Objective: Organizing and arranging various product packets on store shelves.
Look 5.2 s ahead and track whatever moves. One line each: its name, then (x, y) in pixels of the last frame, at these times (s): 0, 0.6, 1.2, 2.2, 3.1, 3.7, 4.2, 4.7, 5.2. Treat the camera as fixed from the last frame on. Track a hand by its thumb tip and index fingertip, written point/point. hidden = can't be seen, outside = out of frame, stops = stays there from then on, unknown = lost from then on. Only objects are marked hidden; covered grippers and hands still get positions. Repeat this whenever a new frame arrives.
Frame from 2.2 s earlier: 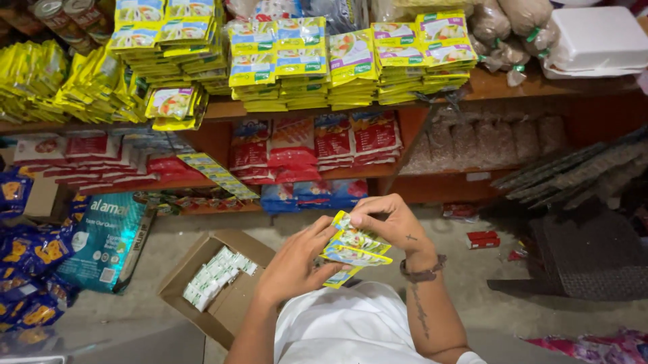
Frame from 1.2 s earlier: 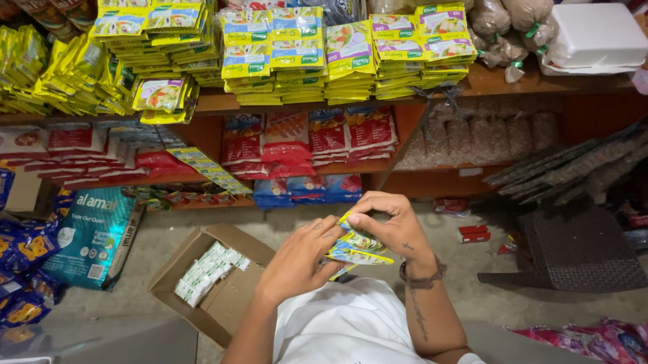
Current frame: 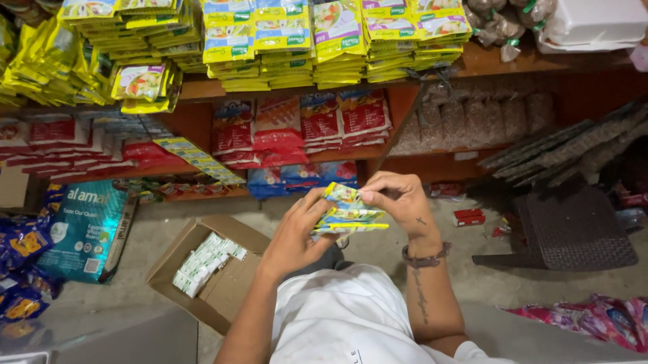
bunch of yellow Knorr sachets: (349, 210) (331, 191) (378, 44) (347, 13) (347, 19) stops
left hand: (336, 236)/(335, 208) (337, 195)/(305, 166) (330, 64)/(315, 25) (312, 88)/(317, 2) (308, 83)/(315, 2) (309, 80)/outside (274, 90)/outside (269, 102)/(246, 31) (227, 210)/(190, 203)
right hand: (364, 199)/(361, 195) (344, 198)/(341, 177) (395, 38)/(387, 33) (344, 84)/outside (350, 77)/(325, 4) (349, 73)/(325, 1) (387, 81)/(390, 2) (398, 89)/(400, 38) (344, 150)/(344, 128)

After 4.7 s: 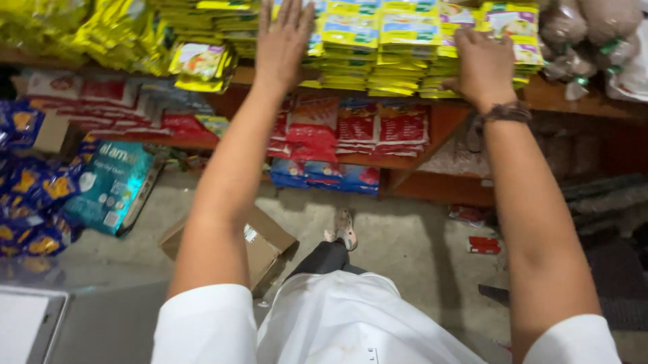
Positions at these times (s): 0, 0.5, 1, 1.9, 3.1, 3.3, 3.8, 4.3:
long strip of yellow Knorr sachets: (214, 125) (214, 125) (214, 125) (212, 165) (112, 201) (142, 191) (342, 238) (386, 226)
left hand: (315, 79)/(308, 4) (251, 179)/(218, 166) (199, 138)/(176, 126) (217, 154)/(210, 159) (198, 159)/(200, 157) (194, 158)/(198, 156) (294, 190)/(307, 182) (355, 229)/(355, 222)
right hand: (444, 89)/(458, 36) (380, 138)/(385, 116) (331, 227)/(330, 216) (218, 167)/(220, 116) (173, 135)/(179, 88) (195, 111)/(195, 63) (342, 168)/(345, 148) (424, 161)/(436, 142)

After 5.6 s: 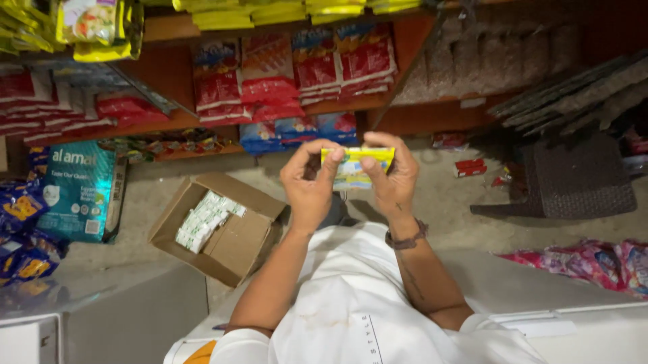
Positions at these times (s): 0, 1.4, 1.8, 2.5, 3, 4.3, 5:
long strip of yellow Knorr sachets: (356, 165) (348, 141) (262, 123) (326, 148) (332, 152) (289, 135) (295, 144)
left hand: (337, 152)/(336, 150) (343, 147)/(340, 137) (261, 138)/(254, 123) (313, 152)/(306, 139) (322, 148)/(301, 123) (283, 142)/(280, 133) (273, 147)/(278, 132)
right hand: (364, 158)/(367, 145) (370, 126)/(364, 123) (340, 172)/(329, 156) (355, 129)/(344, 134) (349, 137)/(337, 132) (332, 168)/(332, 131) (356, 130)/(344, 126)

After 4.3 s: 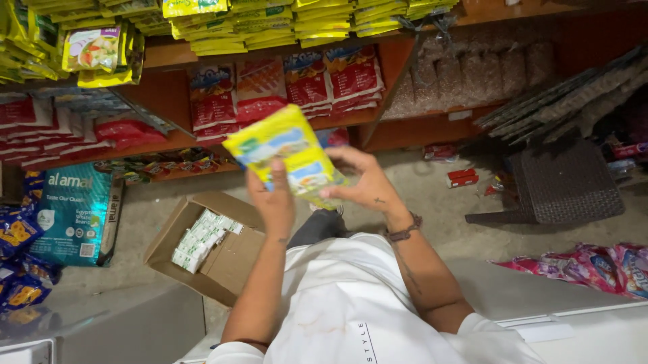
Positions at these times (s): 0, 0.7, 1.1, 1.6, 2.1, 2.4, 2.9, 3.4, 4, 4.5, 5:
long strip of yellow Knorr sachets: (283, 157) (289, 165) (319, 168) (328, 165) (326, 164) (321, 161) (365, 119) outside outside outside hidden
left hand: (278, 164)/(275, 155) (268, 170)/(273, 155) (313, 172)/(308, 159) (325, 168)/(298, 143) (320, 166)/(316, 153) (317, 163)/(312, 152) (354, 150)/(328, 116) outside outside outside (380, 55)/outside
right hand: (326, 187)/(324, 152) (349, 149)/(337, 145) (355, 135)/(336, 133) (362, 139)/(344, 138) (365, 136)/(343, 137) (342, 151)/(330, 141) (387, 102)/(374, 100) outside outside outside (422, 71)/(458, 49)

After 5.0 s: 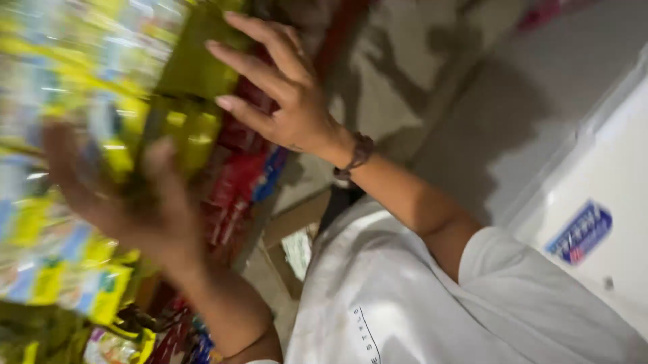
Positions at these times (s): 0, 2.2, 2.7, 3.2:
left hand: (181, 136)/(98, 127) (371, 169)/(370, 167) (324, 193)/(316, 203) (319, 182)/(314, 184)

